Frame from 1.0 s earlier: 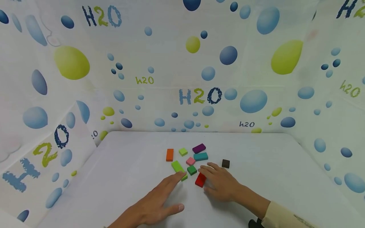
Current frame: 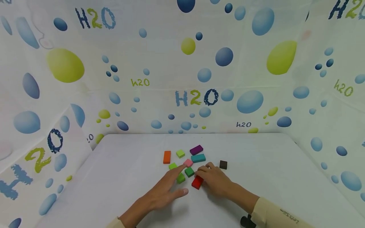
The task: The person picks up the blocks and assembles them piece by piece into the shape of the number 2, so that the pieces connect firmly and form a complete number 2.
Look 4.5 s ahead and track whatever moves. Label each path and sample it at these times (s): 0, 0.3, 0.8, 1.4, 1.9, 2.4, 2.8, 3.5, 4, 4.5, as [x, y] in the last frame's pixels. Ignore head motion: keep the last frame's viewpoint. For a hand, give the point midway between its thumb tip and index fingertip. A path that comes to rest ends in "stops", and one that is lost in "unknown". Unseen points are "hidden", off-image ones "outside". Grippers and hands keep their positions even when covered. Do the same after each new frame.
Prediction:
red rectangular block: [198, 181] [197, 182] [197, 182] [199, 192] [199, 199] [199, 205] [200, 209] [201, 214] stops
left hand: [183, 176] [182, 176] [181, 180] [181, 189] [182, 197] [184, 202] [184, 206] [185, 210] [183, 210] [181, 206]
right hand: [194, 179] [195, 180] [195, 183] [196, 194] [196, 202] [196, 208] [197, 211] [197, 215] [197, 215] [192, 211]

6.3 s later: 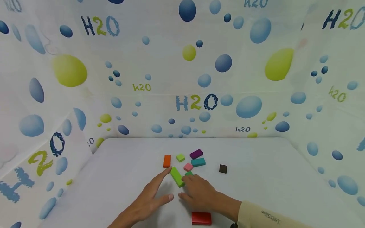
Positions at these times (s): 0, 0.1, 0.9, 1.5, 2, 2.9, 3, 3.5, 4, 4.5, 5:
long lime green block: [177, 177] [177, 177] [176, 176] [176, 177] [177, 182] [179, 204] [179, 206] [178, 212] [179, 216] [179, 219] [179, 219]
left hand: [169, 178] [169, 178] [167, 176] [164, 177] [163, 180] [168, 187] unknown
right hand: [176, 189] [176, 188] [174, 184] [176, 184] [179, 188] [181, 207] [181, 209] [179, 214] [180, 217] stops

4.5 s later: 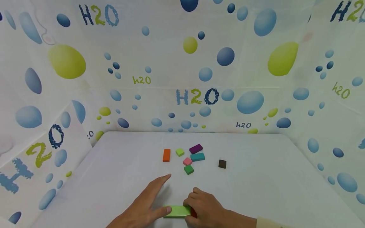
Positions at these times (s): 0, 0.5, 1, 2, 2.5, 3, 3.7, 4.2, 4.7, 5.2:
right hand: [180, 211] [179, 211] [179, 212] [177, 202] [178, 194] [184, 180] [190, 167] [193, 160] [191, 156] [192, 157]

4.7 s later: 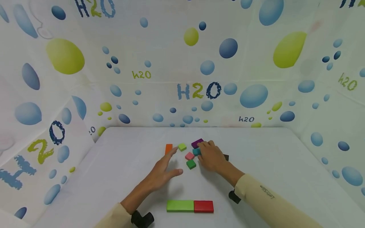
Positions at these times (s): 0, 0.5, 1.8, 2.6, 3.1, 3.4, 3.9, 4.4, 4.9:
teal rectangular block: [197, 151] [197, 152] [198, 153] [198, 152] [194, 157] [192, 164] [189, 170] [187, 176] [187, 180]
left hand: [176, 157] [178, 155] [180, 158] [177, 158] [176, 162] [175, 164] [174, 167] [176, 171] [177, 173]
right hand: [193, 150] [194, 151] [197, 153] [197, 152] [193, 158] [190, 163] [187, 170] [185, 176] [185, 179]

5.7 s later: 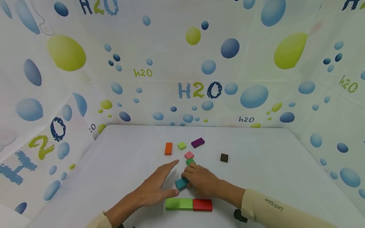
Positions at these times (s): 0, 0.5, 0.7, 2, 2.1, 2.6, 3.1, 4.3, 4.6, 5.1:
teal rectangular block: [182, 184] [180, 187] [179, 187] [177, 191] [177, 191] [178, 190] [179, 189] stops
left hand: [176, 174] [174, 178] [172, 180] [171, 187] [171, 188] [171, 190] [172, 198] [175, 203] stops
right hand: [181, 182] [178, 187] [178, 187] [174, 191] [174, 191] [175, 189] [179, 179] [190, 152] [186, 148] [170, 149]

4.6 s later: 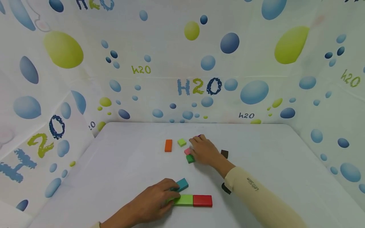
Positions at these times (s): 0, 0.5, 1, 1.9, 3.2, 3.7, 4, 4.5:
orange rectangular block: [168, 146] [168, 146] [168, 146] [168, 143] [167, 153] [175, 158] [181, 161] [192, 170]
right hand: [185, 145] [170, 146] [164, 148] [167, 150] [168, 155] [176, 161] [181, 165] [191, 172]

